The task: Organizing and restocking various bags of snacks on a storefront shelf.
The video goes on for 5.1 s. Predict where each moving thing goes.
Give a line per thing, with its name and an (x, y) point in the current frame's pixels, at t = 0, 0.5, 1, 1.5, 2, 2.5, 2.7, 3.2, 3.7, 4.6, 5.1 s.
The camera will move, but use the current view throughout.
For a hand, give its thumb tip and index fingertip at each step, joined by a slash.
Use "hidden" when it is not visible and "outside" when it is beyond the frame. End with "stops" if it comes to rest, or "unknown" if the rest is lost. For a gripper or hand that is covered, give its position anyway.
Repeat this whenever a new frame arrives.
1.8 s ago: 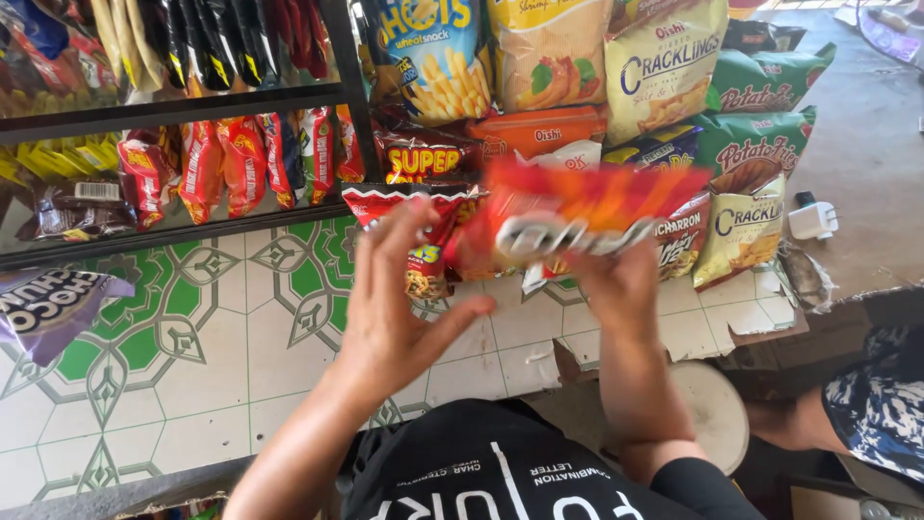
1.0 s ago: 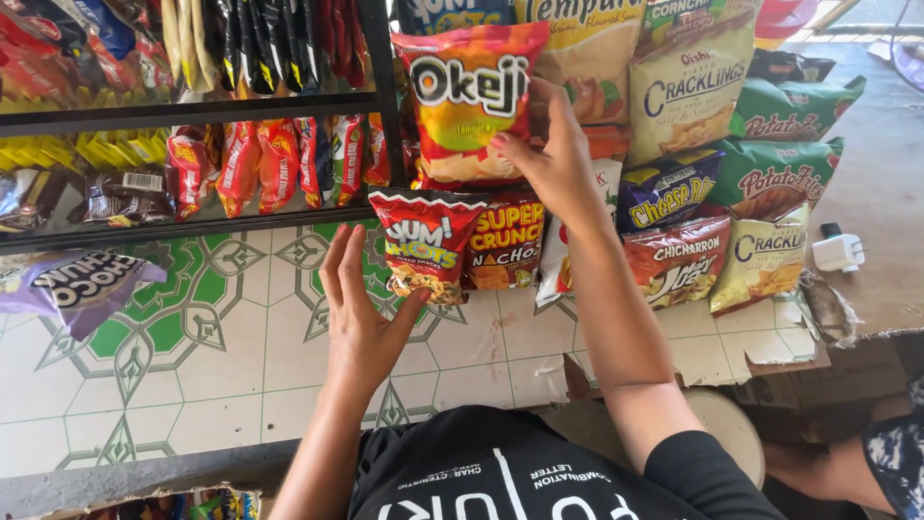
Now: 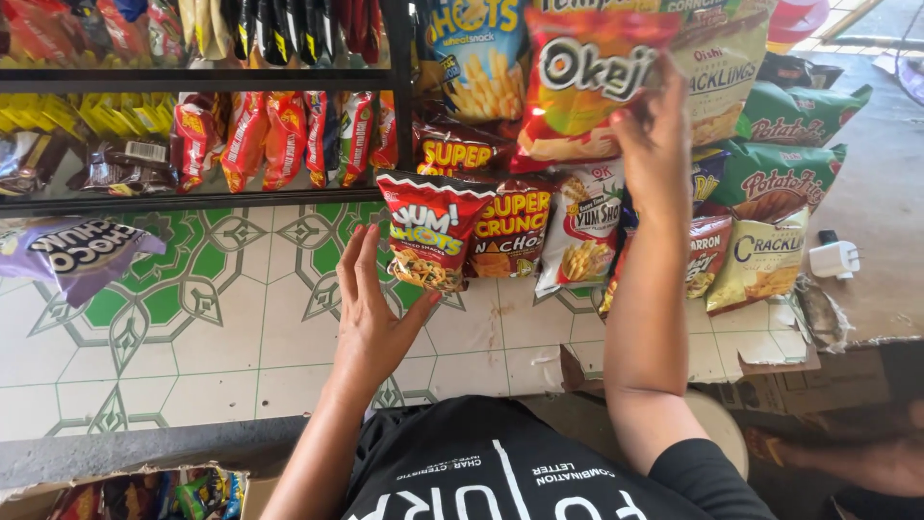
blue and white Funky fries bag: hidden hidden hidden hidden hidden (303, 463) (303, 463) (303, 463) (303, 463) (299, 463) outside
left hand: (437, 296)/(370, 225) (429, 306)/(356, 243) (400, 335)/(314, 287) (264, 470)/(136, 485) outside outside outside outside outside outside outside
right hand: (618, 108)/(668, 47) (624, 132)/(694, 86) (500, 281)/(528, 223) (317, 426)/(291, 389) outside/(193, 515) (203, 493)/(175, 494) (194, 475)/(169, 473) (240, 519)/(230, 518) (315, 450)/(304, 432) (314, 456)/(295, 456) outside

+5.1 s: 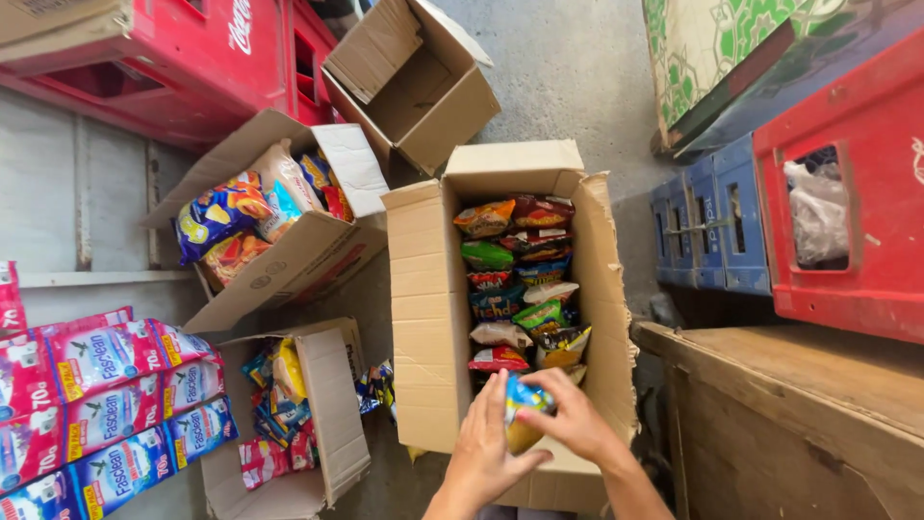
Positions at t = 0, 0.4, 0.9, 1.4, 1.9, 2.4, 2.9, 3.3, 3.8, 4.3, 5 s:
blue and white Funky fries bag: (525, 407) (475, 428) (500, 432) (480, 469) (483, 463) (463, 367) (715, 498) outside outside outside outside
black and white Funky fries bag: (512, 385) (512, 385) (476, 387) (481, 388) (455, 398) (336, 252) (463, 181) (805, 293) outside outside outside
black and white Funky fries bag: (563, 345) (559, 337) (532, 355) (504, 321) (494, 339) (588, 322) outside outside outside outside outside
green Super Crunch corn chips bag: (539, 315) (539, 315) (539, 315) (535, 319) (531, 324) (625, 292) (784, 396) outside outside outside outside
left hand: (547, 451)/(500, 368) (481, 433)/(427, 372) (492, 450)/(481, 415) (483, 443)/(479, 418) (474, 451)/(470, 422) (386, 337)/(355, 306) (546, 406)/(519, 342) outside outside outside outside
right hand: (522, 414)/(522, 384) (531, 348)/(554, 305) (539, 349)/(554, 321) (526, 300)/(537, 280) (499, 347)/(519, 321) (632, 339)/(621, 309) outside outside outside outside outside

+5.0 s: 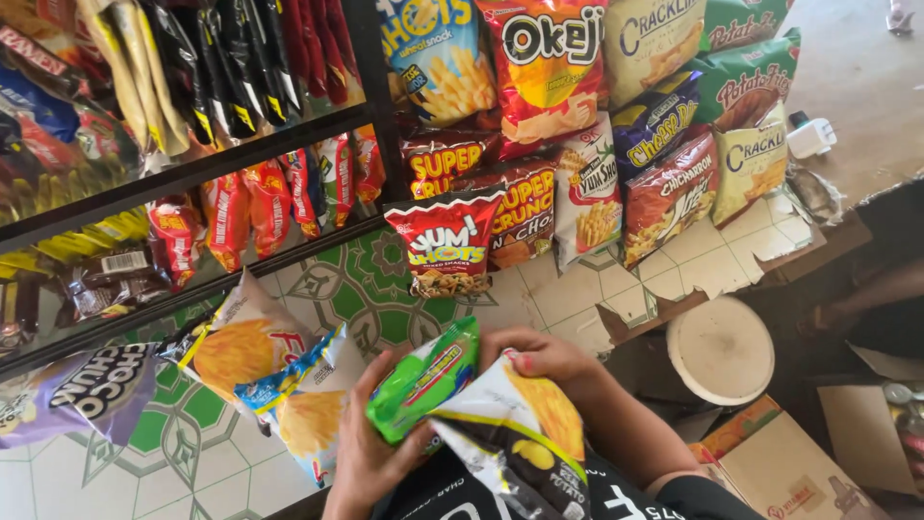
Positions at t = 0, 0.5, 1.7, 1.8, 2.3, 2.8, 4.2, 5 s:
black and white Funky fries bag: (517, 441) (443, 357) (430, 333) (430, 333) (430, 333) (430, 333) (471, 412) (637, 335)
green Super Crunch corn chips bag: (426, 378) (244, 405) (531, 315) (571, 282) (550, 245) (543, 234) stops
left hand: (434, 423)/(378, 355) (208, 449)/(213, 397) (512, 386)/(456, 298) (487, 371)/(438, 301) (397, 370)/(365, 333) (360, 382)/(327, 351) (460, 481)/(392, 413) (660, 390)/(599, 328)
right hand: (523, 365)/(496, 383) (477, 320)/(465, 315) (529, 366)/(524, 310) (554, 325)/(557, 277) (547, 288)/(597, 223) (560, 313)/(614, 263) (481, 464)/(467, 417) (704, 328)/(656, 303)

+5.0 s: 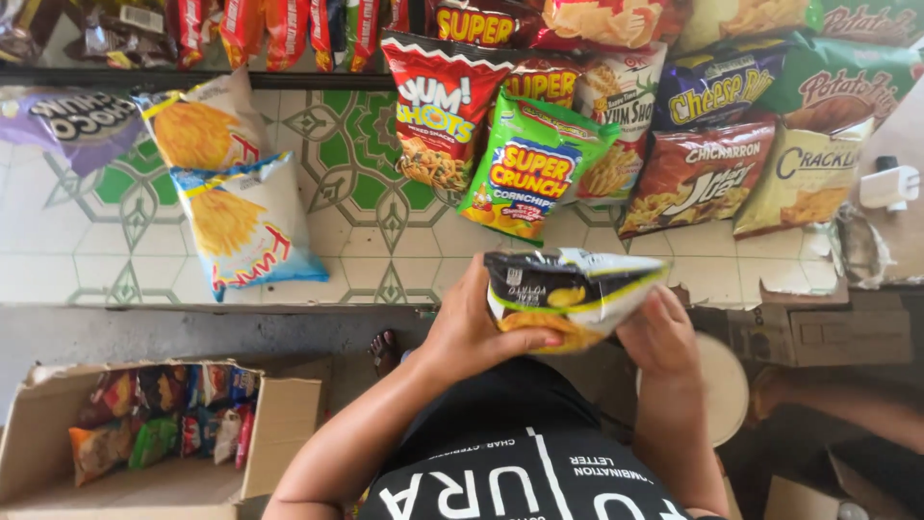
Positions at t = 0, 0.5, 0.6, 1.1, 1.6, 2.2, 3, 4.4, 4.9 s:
blue and white Funky fries bag: (245, 227) (245, 227) (245, 227) (245, 227) (245, 227) (245, 227) (395, 242) (444, 281) (568, 309)
black and white Funky fries bag: (570, 296) (641, 235) (637, 225) (629, 214) (630, 194) (635, 191) (619, 192) stops
left hand: (557, 346)/(525, 265) (585, 290)/(561, 225) (545, 252)/(506, 199) (529, 239)/(499, 188) (518, 230)/(502, 183) (336, 181)/(237, 170) (440, 277)/(326, 246) (447, 307)/(397, 272) (568, 357)/(514, 283)
right hand: (642, 316)/(610, 279) (626, 271)/(650, 233) (625, 266)/(651, 231) (614, 252)/(643, 228) (614, 238)/(682, 200) (612, 235)/(689, 193) (616, 296)/(648, 259) (595, 310)/(601, 274) (580, 353)/(589, 304)

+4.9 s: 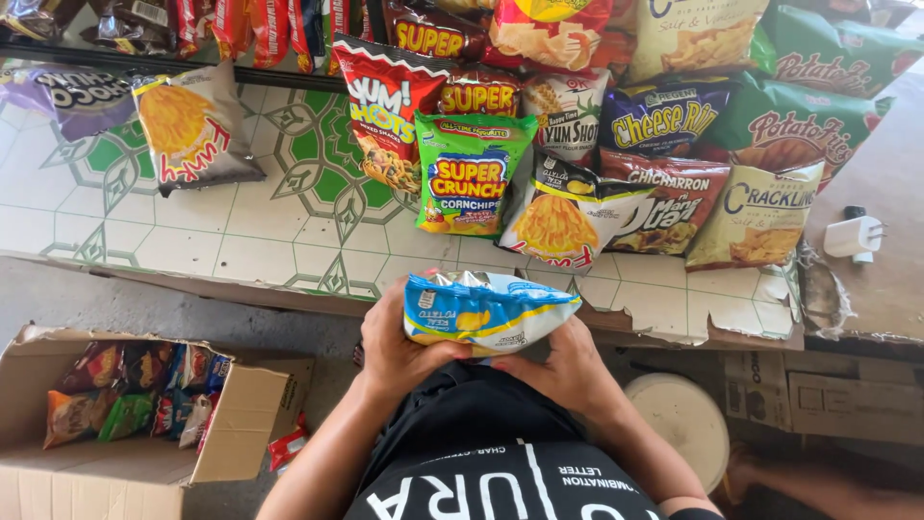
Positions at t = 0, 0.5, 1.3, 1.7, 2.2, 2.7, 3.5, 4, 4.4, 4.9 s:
blue and white Funky fries bag: (484, 311) (457, 301) (464, 9) outside stops
black and white Funky fries bag: (191, 127) (191, 127) (191, 127) (191, 127) (191, 127) (185, 130) (259, 228) (263, 244) stops
left hand: (471, 354)/(427, 276) (453, 361)/(384, 270) (315, 294)/(268, 253) (214, 218)/(170, 193) (211, 127)/(140, 107) (219, 158)/(136, 121) (273, 262)/(233, 204) (278, 277)/(225, 229) (273, 285)/(227, 232) (257, 279)/(223, 226)
right hand: (500, 359)/(513, 311) (485, 336)/(496, 283) (505, 3)/outside (493, 23)/outside (407, 219)/(436, 164) (355, 247)/(357, 211) (337, 271)/(335, 217) (322, 301)/(324, 244) (323, 309)/(328, 248) (322, 295)/(328, 247)

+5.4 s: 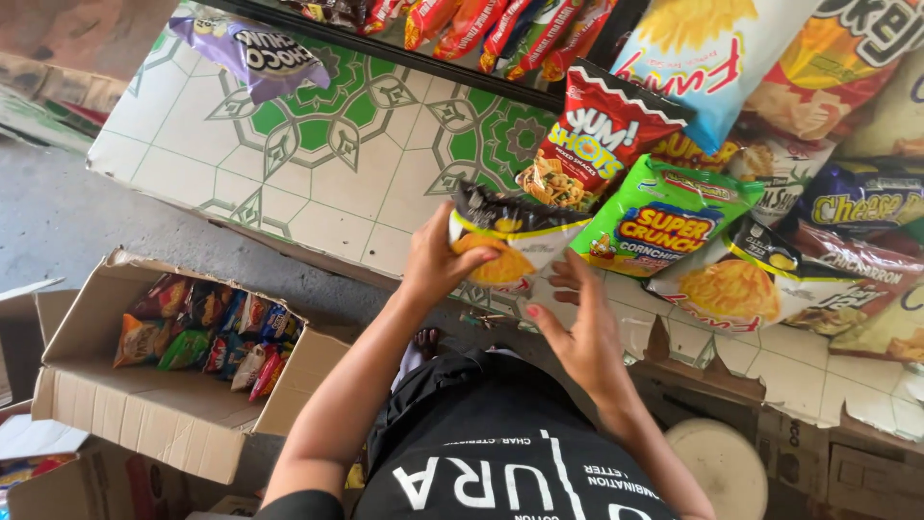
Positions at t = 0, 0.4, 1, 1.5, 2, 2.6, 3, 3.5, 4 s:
black and white Funky fries bag: (513, 238) (567, 232) (574, 231) (566, 229) stops
purple Choco Chum snack bag: (257, 55) (257, 55) (257, 55) (257, 55) (272, 116) (451, 267) (447, 259) (595, 349) (688, 381)
left hand: (500, 252)/(471, 212) (553, 248)/(526, 180) (553, 289)/(518, 201) (299, 80)/(240, 32) (237, 121)/(240, 118) (387, 271)/(389, 226) (487, 316)/(409, 220) (584, 400)/(584, 291) (668, 414)/(646, 318)
right hand: (530, 307)/(570, 253) (589, 316)/(609, 292) (588, 330)/(595, 310) (594, 325)/(601, 315) (525, 324)/(527, 315) (472, 307)/(473, 290) (465, 361)/(483, 286) (587, 396)/(596, 338) (652, 418)/(683, 354)

